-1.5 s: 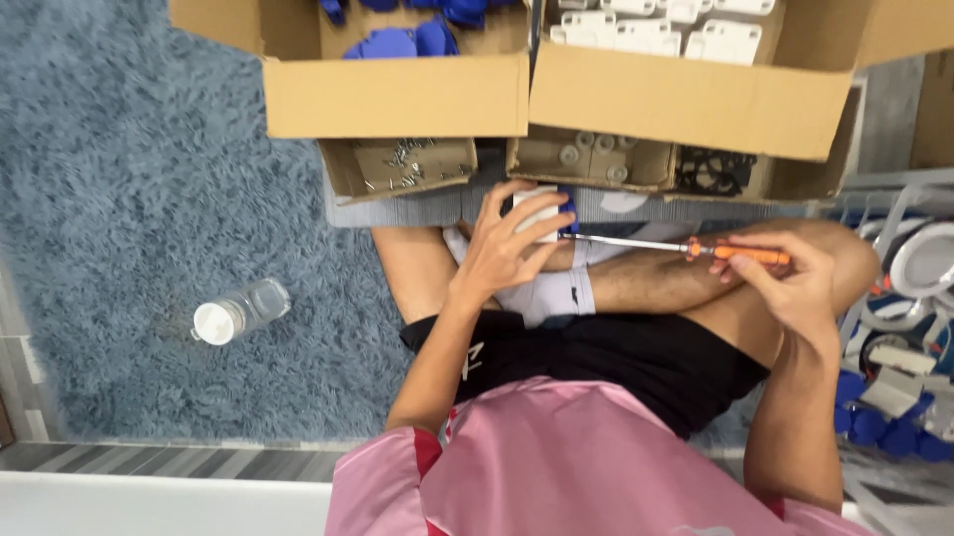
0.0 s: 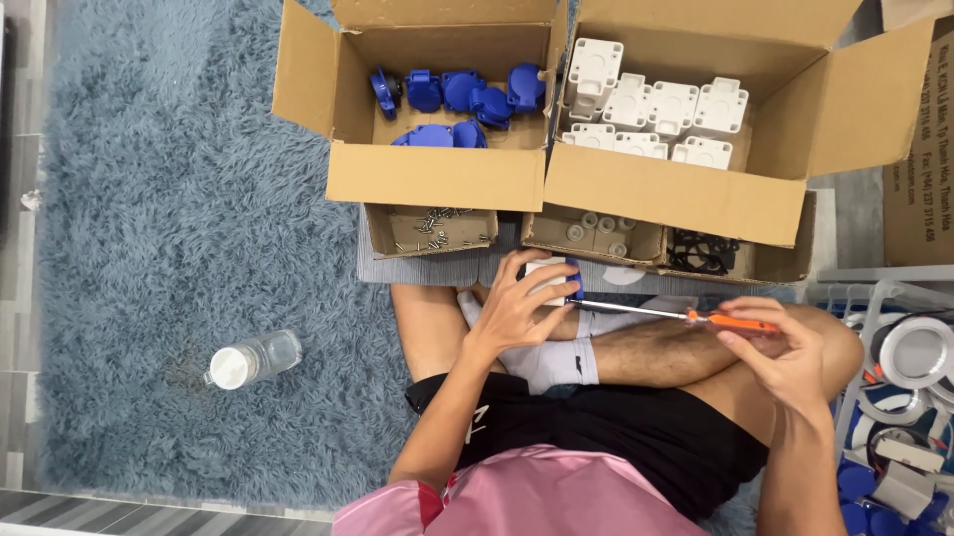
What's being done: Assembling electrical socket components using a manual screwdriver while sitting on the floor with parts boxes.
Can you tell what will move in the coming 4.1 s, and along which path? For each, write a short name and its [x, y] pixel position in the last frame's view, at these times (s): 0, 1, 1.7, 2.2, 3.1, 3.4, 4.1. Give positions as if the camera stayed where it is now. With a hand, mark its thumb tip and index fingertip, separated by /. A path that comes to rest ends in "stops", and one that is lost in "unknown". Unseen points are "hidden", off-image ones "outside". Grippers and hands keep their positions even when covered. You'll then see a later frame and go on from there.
orange-handled screwdriver: [678, 316] [680, 318] [677, 315] [676, 315] [682, 316] [691, 319] [687, 339]
left hand: [569, 302]/[575, 287] [564, 305]/[575, 288] [562, 304]/[575, 290] [562, 304]/[575, 292] [569, 298]/[574, 288] [576, 297]/[580, 295] [456, 231]/[445, 246]
right hand: [721, 336]/[730, 319] [722, 334]/[731, 322] [717, 333]/[724, 309] [716, 334]/[723, 312] [729, 329]/[733, 323] [736, 334]/[742, 325] [739, 352]/[737, 345]

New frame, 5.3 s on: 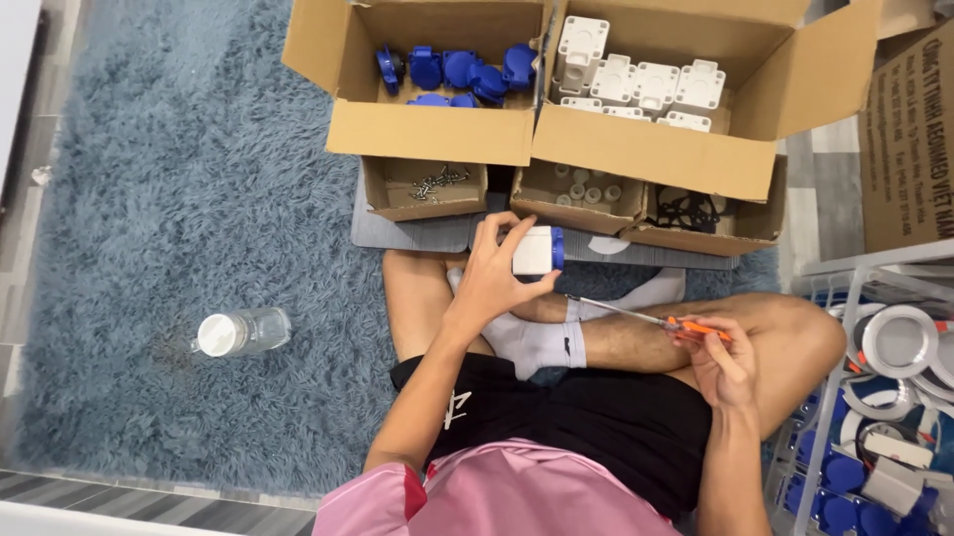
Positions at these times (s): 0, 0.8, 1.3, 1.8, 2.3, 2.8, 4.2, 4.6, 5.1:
orange-handled screwdriver: [656, 320] [652, 312] [655, 302] [658, 291] [657, 266] [622, 248] stops
blue socket cover with black terminal block: [558, 249] [557, 255] [555, 252] [553, 248] [551, 247] [531, 245] [520, 248] stops
left hand: [556, 276]/[532, 222] [548, 273]/[539, 240] [549, 270]/[538, 245] [546, 262]/[539, 229] [551, 264]/[552, 227] [531, 266]/[524, 223] [529, 264]/[536, 236] stops
right hand: [712, 333]/[701, 320] [712, 322]/[700, 309] [720, 314]/[712, 302] [724, 305]/[721, 301] [709, 285]/[714, 280] [663, 265]/[666, 261] [653, 273]/[663, 262] [607, 288]/[609, 279] [533, 261]/[540, 237]

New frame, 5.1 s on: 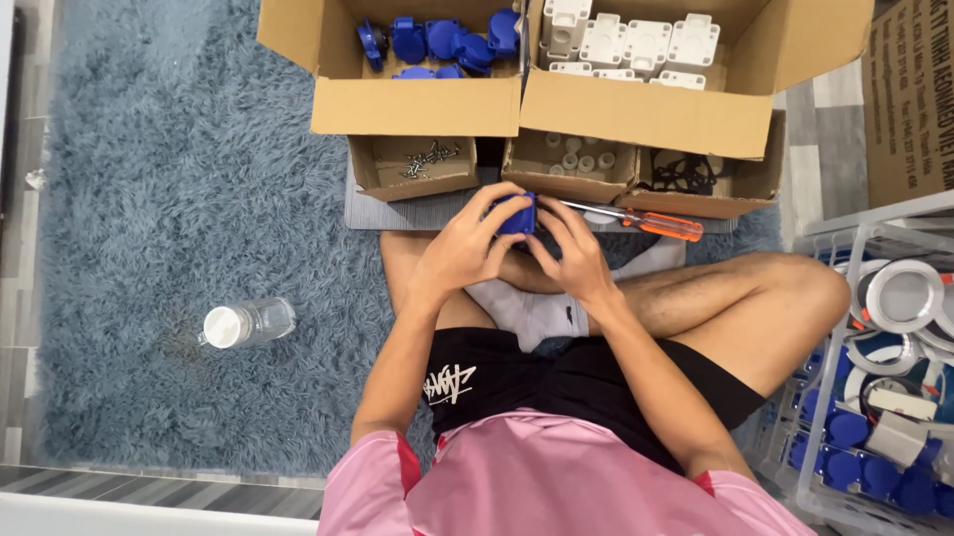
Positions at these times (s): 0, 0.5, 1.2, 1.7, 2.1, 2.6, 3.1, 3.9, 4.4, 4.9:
orange-handled screwdriver: [620, 214] [620, 214] [620, 214] [620, 214] [612, 207] [622, 225] [623, 282] [633, 282] [639, 290] [638, 281]
blue socket cover with black terminal block: [516, 214] [532, 260] [556, 276] [528, 279] [531, 271] [524, 263] [527, 259] [536, 269] [542, 278] [526, 257]
black rubber gasket: hidden [537, 259] [570, 272] [733, 182] hidden hidden hidden hidden hidden hidden
left hand: [524, 232]/[531, 201] [521, 259]/[529, 225] [546, 280]/[554, 244] [516, 277]/[533, 255] [520, 273]/[535, 243] [529, 284]/[516, 239] [554, 273]/[539, 234] [559, 278]/[552, 246] [558, 288]/[561, 265] [548, 260]/[539, 240]
right hand: [529, 233]/[535, 208] [534, 283]/[552, 252] [575, 283]/[578, 286] [728, 185]/[734, 174] [624, 227]/[622, 212] [635, 234]/[629, 224] [629, 287]/[615, 272] [642, 286]/[623, 273] [645, 292]/[619, 284] [643, 288]/[626, 272]

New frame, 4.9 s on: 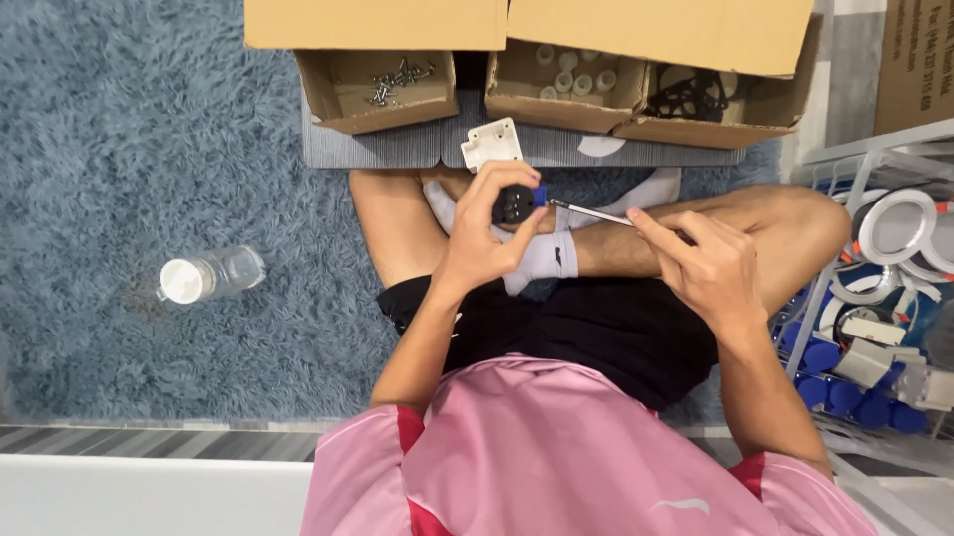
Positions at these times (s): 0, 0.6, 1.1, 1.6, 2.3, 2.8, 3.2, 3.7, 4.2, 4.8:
orange-handled screwdriver: [644, 225] [641, 227] [643, 231] [640, 226] [645, 234] [632, 237] [630, 248] [631, 248] [626, 239] [636, 247]
blue socket cover with black terminal block: [520, 203] [536, 203] [534, 208] [519, 185] [537, 199] [530, 208] [530, 214] [532, 210] [530, 201] [549, 206]
left hand: [546, 206]/[536, 182] [560, 212]/[554, 187] [559, 215]/[551, 193] [545, 186]/[533, 165] [552, 216]/[552, 186] [552, 223]/[548, 194] [550, 223]/[548, 200] [552, 219]/[549, 198] [552, 206]/[548, 186] [570, 221]/[573, 196]
right hand: [647, 232]/[630, 215] [635, 228]/[618, 218] [626, 228]/[607, 217] [622, 221]/[618, 210] [622, 229]/[614, 221] [608, 237]/[610, 229] [608, 248]/[606, 241] [607, 245]/[601, 239] [603, 234]/[597, 232] [608, 243]/[607, 240]

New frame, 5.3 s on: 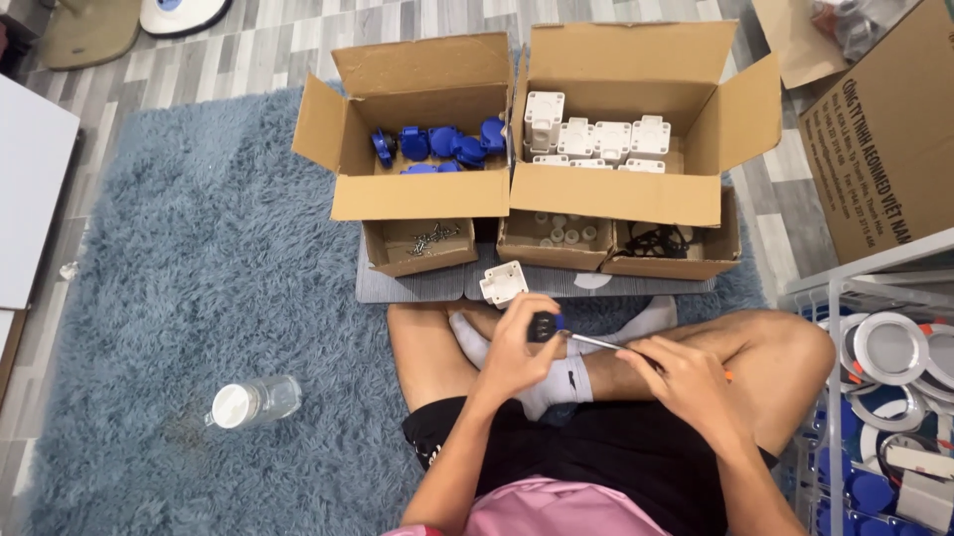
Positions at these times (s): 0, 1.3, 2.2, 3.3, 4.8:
orange-handled screwdriver: [644, 354] [555, 376] hidden [549, 414] [549, 414]
blue socket cover with black terminal block: [546, 326] [559, 362] [550, 386] [545, 401] [557, 378]
left hand: [559, 332]/[556, 316] [545, 345]/[573, 334] [547, 368]/[567, 361] [536, 371]/[561, 377] [560, 398]/[550, 355]
right hand: [623, 355]/[627, 352] [561, 385]/[572, 383] [550, 400]/[552, 358] [533, 422]/[545, 380] [564, 403]/[563, 356]

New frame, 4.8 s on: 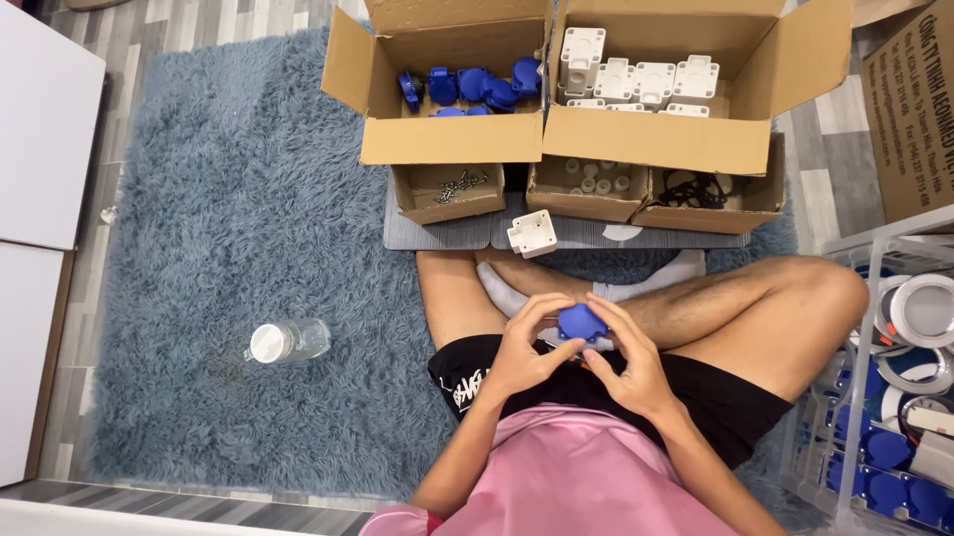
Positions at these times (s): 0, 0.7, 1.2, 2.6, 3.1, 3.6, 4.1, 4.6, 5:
blue socket cover with black terminal block: [581, 323] [578, 324] [573, 323] [582, 316] [577, 322] [568, 300] [460, 93] hidden hidden
left hand: [584, 342]/[576, 301] [573, 332]/[571, 300] [573, 329]/[574, 299] [577, 334]/[573, 302] [566, 319]/[570, 295] [564, 322]/[560, 297] [464, 104]/[453, 85] [553, 250]/[509, 219] [556, 258]/[516, 225]
right hand: [587, 348]/[589, 301] [580, 350]/[587, 306] [588, 341]/[585, 323] [590, 341]/[596, 298] [588, 339]/[577, 325] [590, 330]/[595, 286] [578, 340]/[576, 312] [579, 331]/[573, 309] [585, 315]/[582, 290]

